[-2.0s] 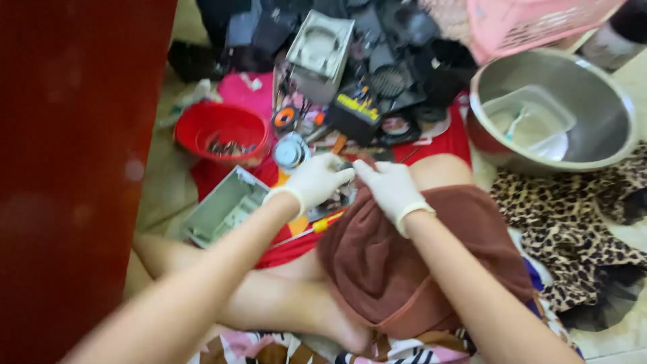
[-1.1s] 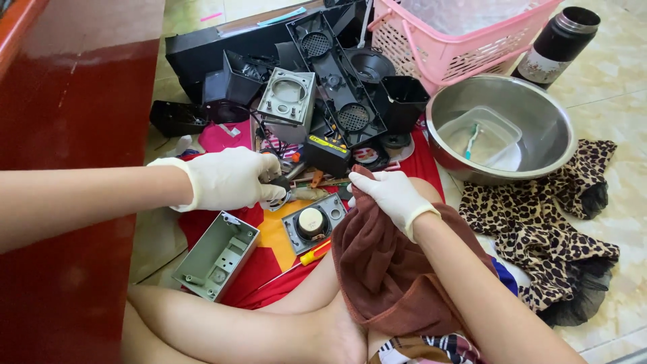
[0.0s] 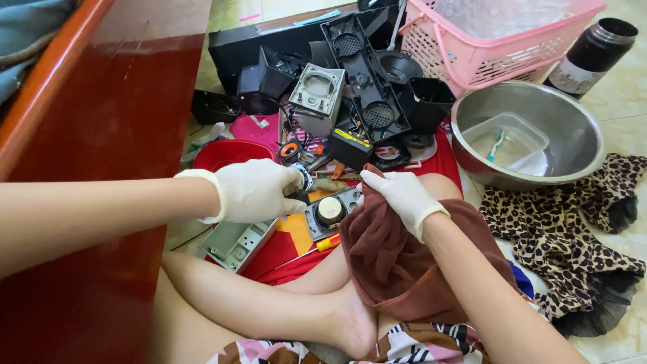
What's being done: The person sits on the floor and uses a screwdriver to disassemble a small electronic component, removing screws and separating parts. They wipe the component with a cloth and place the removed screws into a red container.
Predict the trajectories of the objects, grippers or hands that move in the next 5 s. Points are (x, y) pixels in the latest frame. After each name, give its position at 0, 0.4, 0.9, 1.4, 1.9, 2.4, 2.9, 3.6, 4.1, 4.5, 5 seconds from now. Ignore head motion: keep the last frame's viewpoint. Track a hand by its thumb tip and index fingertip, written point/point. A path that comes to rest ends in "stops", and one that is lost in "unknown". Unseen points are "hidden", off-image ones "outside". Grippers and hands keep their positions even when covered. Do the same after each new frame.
brown cloth: (404, 258) (407, 257) (409, 258) (410, 259) (410, 258) (408, 258) (408, 259) (406, 261) (404, 258) (408, 258) (388, 247)
small black and red wired terminal: (299, 196) (294, 195) (289, 196) (286, 196) (292, 193) (288, 193) (283, 198) (278, 198) (300, 182) (306, 174) (322, 167)
left hand: (300, 206)/(297, 192) (292, 205)/(291, 189) (285, 205)/(286, 191) (283, 203)/(282, 189) (289, 201)/(287, 187) (288, 203)/(282, 188) (279, 205)/(278, 192) (272, 207)/(272, 191) (302, 196)/(292, 179) (308, 187)/(299, 170) (323, 184)/(318, 170)
right hand: (354, 168)/(366, 173) (356, 168)/(368, 173) (356, 172)/(365, 177) (356, 170)/(365, 175) (356, 172)/(367, 176) (358, 169)/(368, 175) (349, 171)/(360, 175) (347, 174)/(358, 177) (347, 172)/(359, 175) (351, 168)/(364, 172) (333, 150)/(323, 150)

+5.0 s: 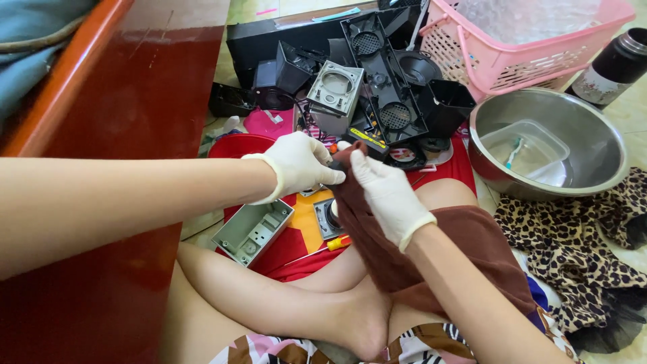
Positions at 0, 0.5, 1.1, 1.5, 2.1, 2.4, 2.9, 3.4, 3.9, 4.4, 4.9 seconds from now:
brown cloth: (402, 253) (402, 253) (408, 252) (419, 266) (416, 262) (415, 259) (412, 262) (409, 261) (417, 267) (408, 265) (414, 265)
small black and red wired terminal: (337, 168) (289, 196) (303, 179) (315, 186) (331, 196) (289, 183) (339, 186) (342, 196) (344, 205) (322, 209) (345, 194)
left hand: (337, 185)/(332, 171) (286, 208)/(281, 205) (300, 189)/(290, 187) (331, 183)/(323, 183) (330, 213)/(319, 201) (284, 195)/(279, 185) (336, 202)/(330, 184) (335, 206)/(348, 184) (337, 222)/(337, 204) (305, 203)/(306, 206) (343, 195)/(337, 188)
right hand: (351, 151)/(340, 150) (346, 169)/(345, 166) (358, 158)/(356, 162) (342, 158)/(331, 163) (342, 187)/(341, 182) (360, 177)/(355, 175) (350, 177)/(344, 169) (348, 184)/(317, 192) (363, 200)/(355, 190) (329, 193)/(325, 190) (360, 182)/(351, 179)

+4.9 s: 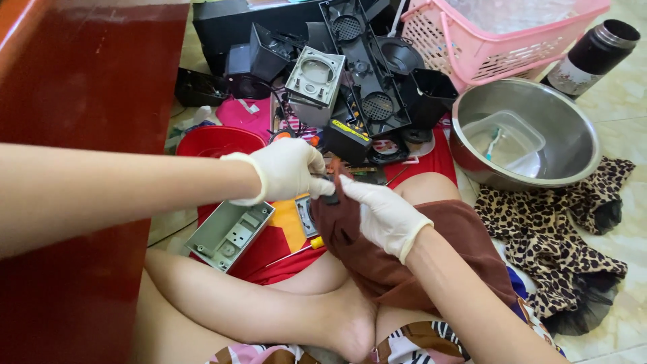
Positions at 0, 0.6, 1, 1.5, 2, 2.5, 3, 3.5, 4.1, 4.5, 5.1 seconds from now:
brown cloth: (399, 263) (398, 263) (399, 263) (407, 266) (403, 262) (401, 264) (401, 264) (423, 252) (397, 252) (400, 259) (402, 262)
small black and red wired terminal: (329, 193) (318, 210) (307, 205) (348, 183) (348, 199) (347, 217) (346, 215) (349, 220) (336, 197) (340, 209) (312, 200)
left hand: (326, 194)/(319, 186) (310, 205)/(297, 207) (296, 199)/(285, 200) (336, 190)/(334, 179) (336, 214)/(327, 203) (347, 209)/(333, 211) (344, 206)/(331, 209) (345, 216)/(338, 207) (335, 199)/(324, 188) (338, 199)/(326, 207) (310, 190)/(298, 195)
right hand: (343, 179)/(333, 175) (333, 180)/(322, 182) (339, 181)/(333, 186) (362, 166)/(339, 172) (356, 172)/(348, 179) (343, 183)/(350, 171) (359, 174)/(365, 157) (339, 199)/(338, 192) (354, 162)/(369, 158) (337, 186)/(336, 170) (357, 177)/(358, 166)

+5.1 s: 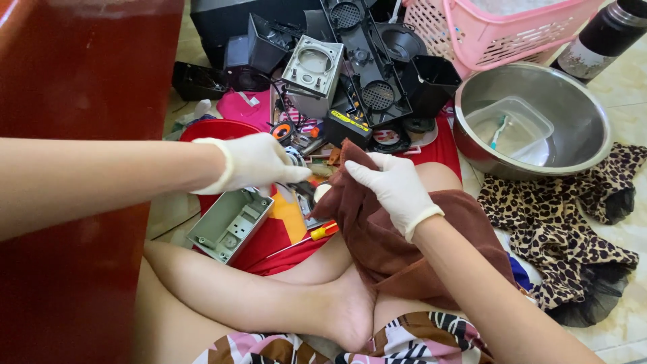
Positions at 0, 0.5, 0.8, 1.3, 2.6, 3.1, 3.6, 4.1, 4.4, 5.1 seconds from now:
brown cloth: (396, 248) (392, 249) (391, 248) (392, 249) (394, 255) (395, 256) (393, 256) (395, 263) (395, 261) (428, 247)
small black and red wired terminal: (306, 188) (281, 200) (312, 184) (320, 183) (325, 181) (319, 194) (307, 193) (294, 196) (299, 198) (302, 189)
left hand: (303, 177)/(293, 183) (279, 188)/(267, 197) (306, 175)/(296, 181) (322, 170)/(314, 178) (323, 170)/(313, 180) (326, 180)/(311, 186) (318, 174)/(300, 186) (300, 180)/(279, 188) (304, 183)/(283, 184) (311, 179)/(296, 188)
right hand: (350, 164)/(352, 153) (324, 171)/(328, 161) (335, 163)/(333, 156) (330, 172)/(335, 158) (353, 142)/(334, 154) (323, 184)/(321, 173) (319, 176)/(318, 174) (318, 181)/(315, 182) (320, 179)/(318, 182) (300, 198)/(306, 163)

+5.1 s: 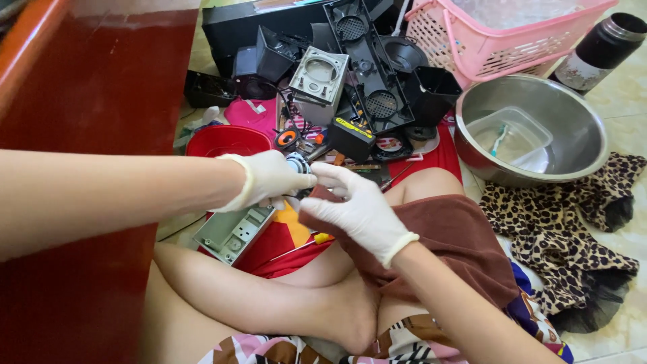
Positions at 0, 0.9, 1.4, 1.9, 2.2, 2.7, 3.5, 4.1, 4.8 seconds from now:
brown cloth: (425, 248) (433, 247) (423, 238) (408, 246) (410, 245) (407, 247) (400, 254) (381, 261) (381, 256)
small black and red wired terminal: (303, 193) (313, 181) hidden hidden hidden hidden hidden hidden hidden
open grey plastic speaker housing: (236, 230) (236, 230) (236, 230) (236, 230) (236, 230) (236, 230) (241, 207) (244, 213) (245, 212)
left hand: (312, 183)/(297, 192) (314, 172)/(304, 184) (256, 149)/(242, 151) (255, 162)/(243, 161) (254, 162)/(244, 160) (285, 181)/(299, 141) (265, 229)/(208, 187) (259, 233)/(237, 190) (266, 237)/(235, 190)
right hand: (302, 200)/(308, 167) (357, 218)/(354, 214) (364, 238)/(363, 235) (367, 219)/(364, 215) (374, 200)/(373, 196) (373, 203)/(375, 199) (369, 208)/(371, 202) (381, 246)/(371, 236) (352, 223)/(356, 217)

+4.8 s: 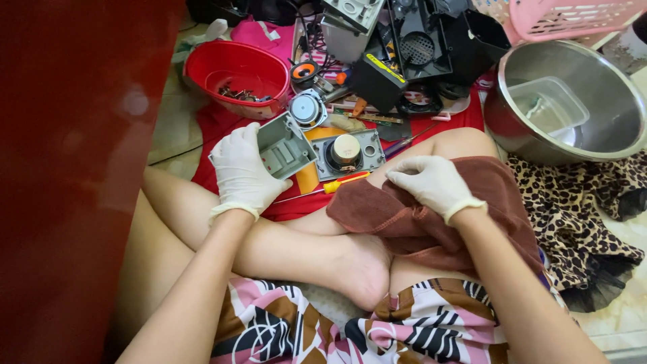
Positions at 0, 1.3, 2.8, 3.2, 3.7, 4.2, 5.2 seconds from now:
open grey plastic speaker housing: (271, 152) (268, 150) (255, 151) stops
yellow and red screwdriver: (329, 187) (329, 187) (329, 185) (321, 173) (341, 182) (348, 188) (405, 124)
left hand: (287, 186)/(260, 126) (295, 178)/(261, 117) (330, 181)/(303, 186) (316, 164)/(306, 181) (336, 168)/(335, 186) (343, 172)/(340, 192) (353, 151)/(351, 124)
right hand: (391, 182)/(394, 176) (394, 178)/(393, 174) (386, 173)/(386, 170) (386, 171)/(386, 168) (370, 193)/(374, 171) (372, 191)/(369, 170) (444, 122)/(439, 131)

